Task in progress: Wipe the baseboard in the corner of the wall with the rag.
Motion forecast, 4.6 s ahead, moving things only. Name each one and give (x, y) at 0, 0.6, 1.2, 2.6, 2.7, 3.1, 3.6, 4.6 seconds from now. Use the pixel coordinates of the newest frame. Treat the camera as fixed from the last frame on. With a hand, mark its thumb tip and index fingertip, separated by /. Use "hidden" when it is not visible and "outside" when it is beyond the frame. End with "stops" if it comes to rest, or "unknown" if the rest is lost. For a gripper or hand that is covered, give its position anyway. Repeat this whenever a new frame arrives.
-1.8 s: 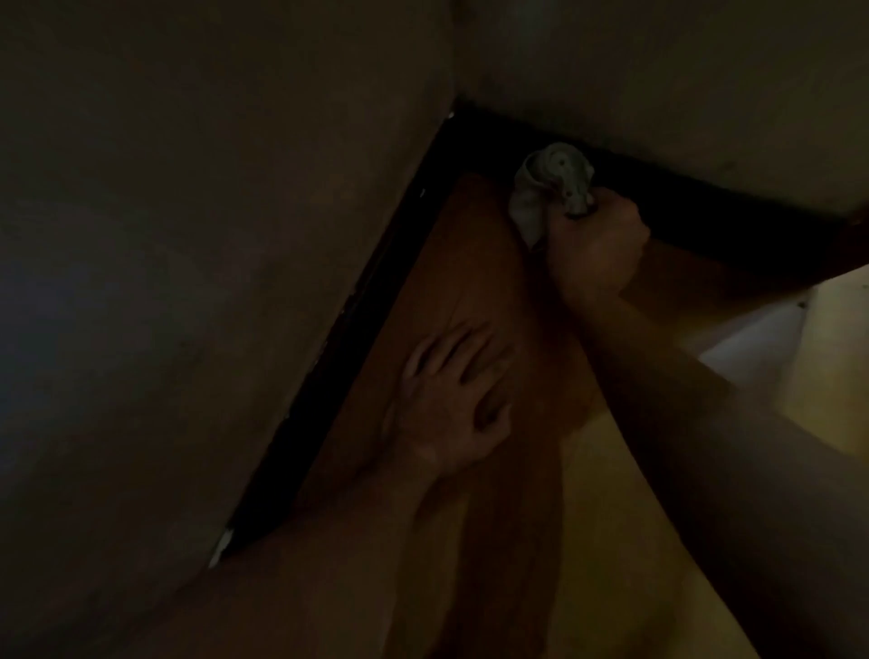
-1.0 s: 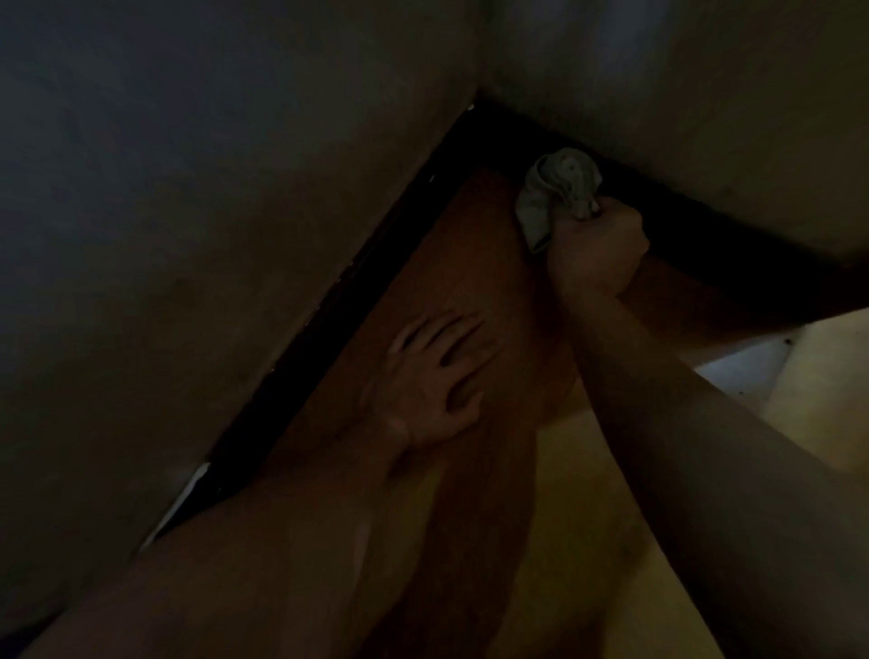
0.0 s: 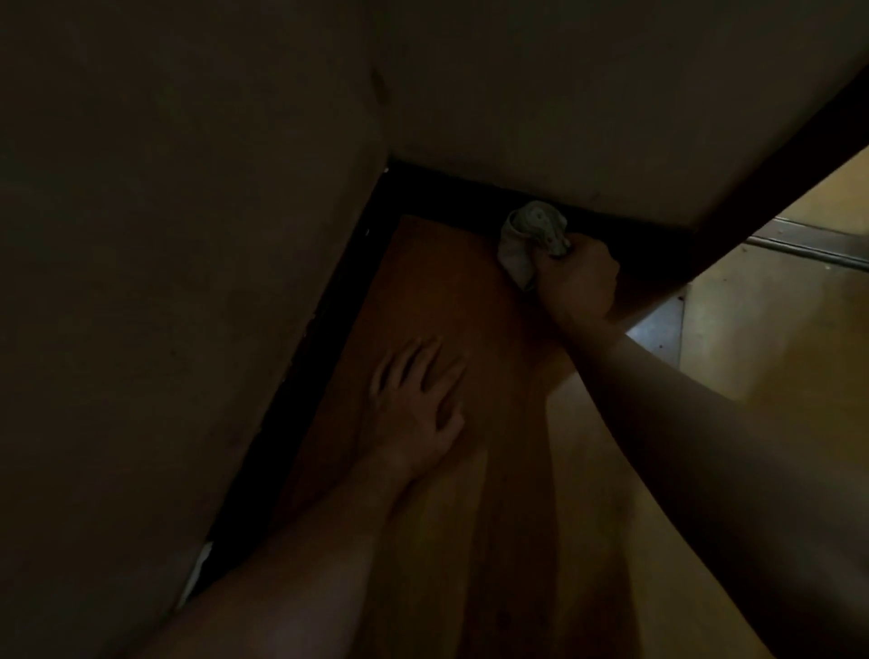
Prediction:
folded gray rag: (531, 240) (497, 230) (556, 246) (589, 256) (591, 257) (579, 253) (592, 254) (558, 243)
left hand: (455, 410)/(460, 365) (462, 409)/(458, 364) (465, 398)/(464, 344) (465, 398)/(466, 348) (466, 398)/(465, 348) (475, 387)/(471, 339) stops
right hand: (539, 238)/(543, 255) (500, 231)/(513, 240) (564, 242)/(569, 260) (601, 253)/(607, 270) (604, 256)/(611, 270) (588, 249)/(592, 265) (603, 253)/(605, 265) (569, 238)/(571, 256)

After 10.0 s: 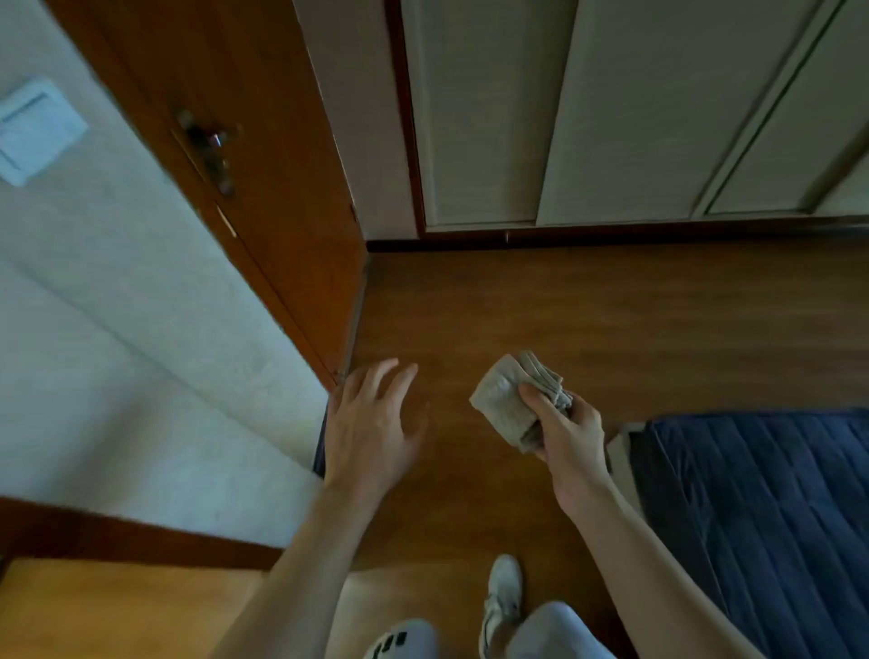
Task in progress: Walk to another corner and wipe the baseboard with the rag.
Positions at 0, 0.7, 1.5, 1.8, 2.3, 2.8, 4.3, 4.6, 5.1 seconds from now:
folded gray rag: (520, 398) (456, 230) (314, 211) (291, 240) (307, 324) (347, 444) (340, 540) (341, 534) (344, 516)
left hand: (429, 408)/(408, 371) (407, 253)/(385, 245) (299, 248)/(275, 255) (301, 280)/(272, 294) (347, 358)/(322, 384) (386, 462)/(372, 485) (404, 523)/(392, 540) stops
right hand: (521, 386)/(520, 389) (455, 223)/(457, 228) (311, 207)/(313, 211) (289, 237)/(283, 240) (305, 323)/(301, 326) (347, 442)/(341, 446) (342, 542)/(341, 537) (342, 536)/(341, 531) (345, 516)/(347, 511)

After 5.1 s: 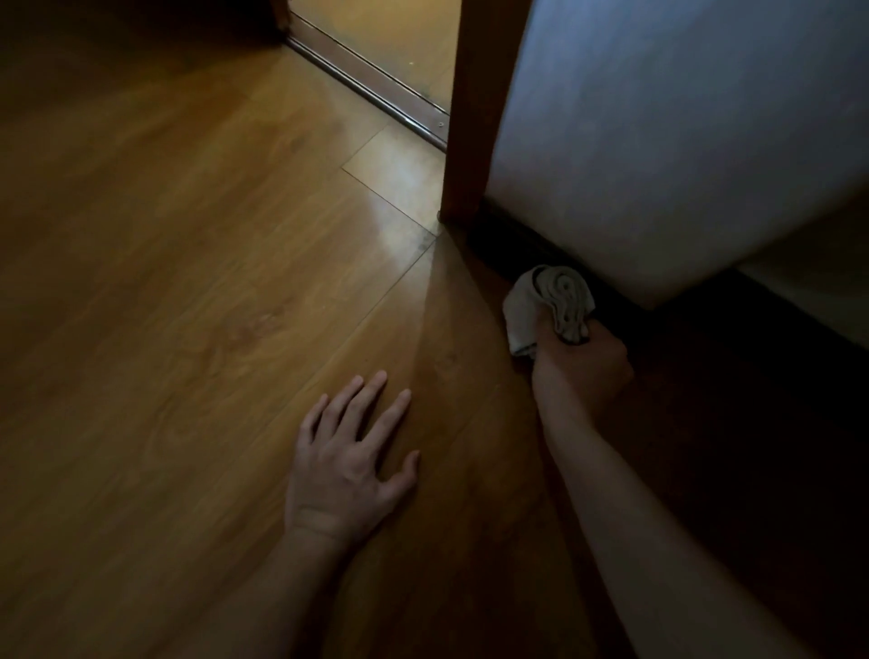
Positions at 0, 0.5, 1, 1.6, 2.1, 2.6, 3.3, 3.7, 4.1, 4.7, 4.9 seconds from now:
folded gray rag: (549, 308) (518, 283) (560, 316) (550, 307) (620, 360) (611, 357) (649, 377) (702, 316) (704, 314) (684, 343) (688, 330)
left hand: (415, 456)/(402, 395) (416, 458)/(404, 397) (415, 456)/(403, 396) (416, 455)/(404, 394) (415, 458)/(404, 396) (416, 459)/(406, 400) (525, 481)/(515, 416) (551, 486)/(526, 423) (551, 488)/(534, 416) (568, 495)/(549, 430) (587, 492)/(563, 433)
right hand: (548, 308)/(554, 325) (519, 289)/(524, 297) (565, 317)/(573, 339) (555, 311)/(562, 326) (622, 360)/(633, 390) (607, 356)/(631, 385) (647, 381)/(667, 385) (704, 323)/(715, 316) (702, 316)/(711, 314) (677, 350)/(682, 347) (679, 339)/(683, 335)

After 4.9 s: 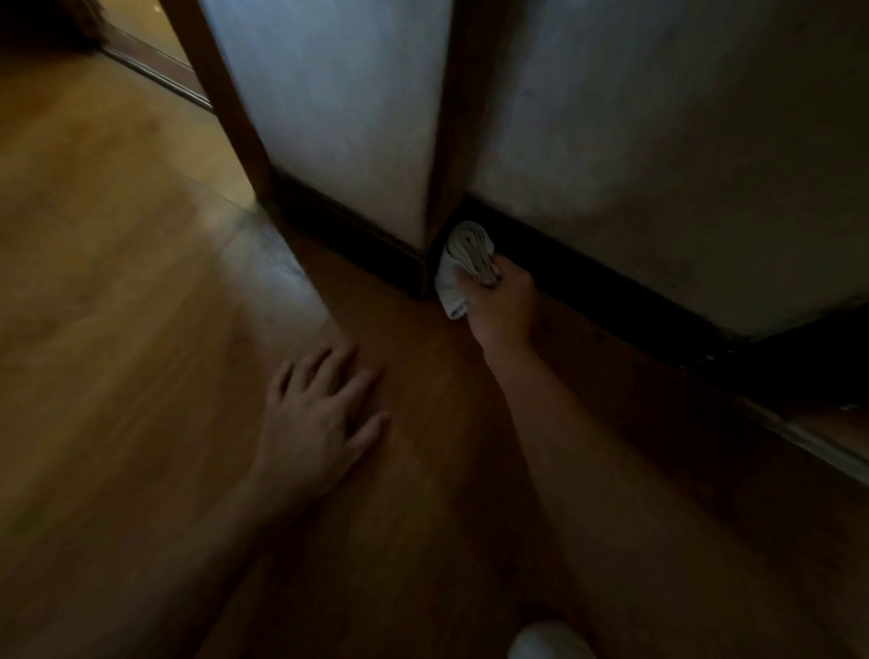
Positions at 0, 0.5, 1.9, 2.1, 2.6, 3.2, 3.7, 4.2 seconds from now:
folded gray rag: (466, 265) (484, 253) (539, 287) (534, 284) (587, 312) (581, 311) (503, 266) (561, 301)
left hand: (385, 418)/(375, 375) (390, 407)/(382, 362) (394, 410)/(387, 366) (391, 413)/(385, 366) (437, 445)/(426, 402) (448, 449)/(440, 403) (456, 442)/(450, 387) (467, 437)/(458, 388)
right hand: (458, 273)/(464, 271) (475, 255)/(490, 265) (539, 284)/(553, 308) (534, 279)/(550, 298) (594, 315)/(599, 341) (588, 315)/(590, 339) (498, 262)/(516, 283) (564, 300)/(578, 325)

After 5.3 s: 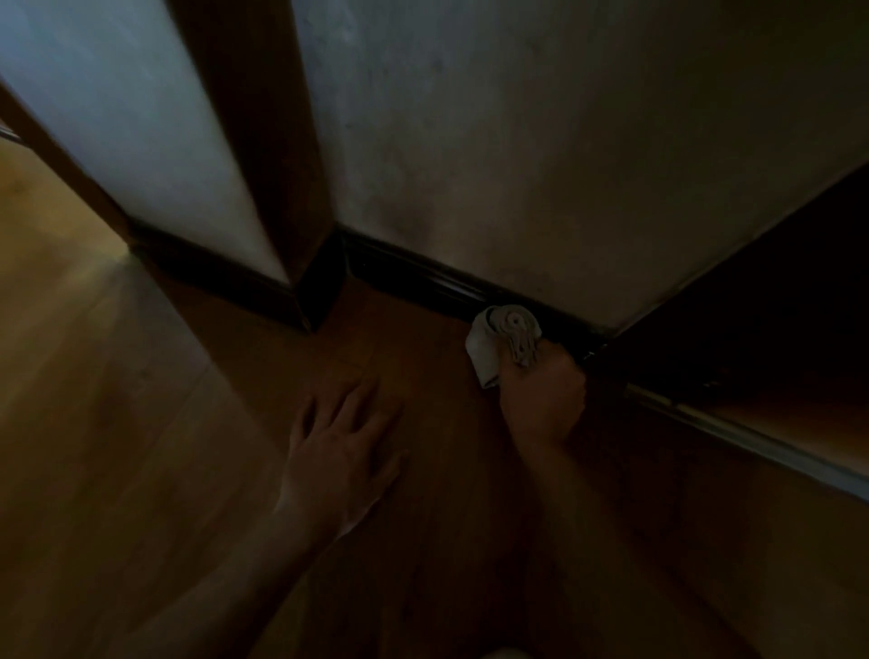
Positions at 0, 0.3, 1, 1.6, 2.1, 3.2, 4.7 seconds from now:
folded gray rag: (502, 342) (504, 342) (467, 325) (511, 345) (544, 360) (554, 362) (545, 357)
left hand: (405, 453)/(398, 407) (407, 451)/(400, 408) (406, 450)/(399, 410) (409, 447)/(403, 404) (412, 446)/(406, 398) (410, 449)/(405, 398) (417, 466)/(414, 408)
right hand: (505, 341)/(516, 372) (506, 340)/(519, 371) (471, 324)/(485, 350) (515, 348)/(525, 375) (549, 363)/(560, 392) (561, 367)/(572, 391) (550, 355)/(557, 380)

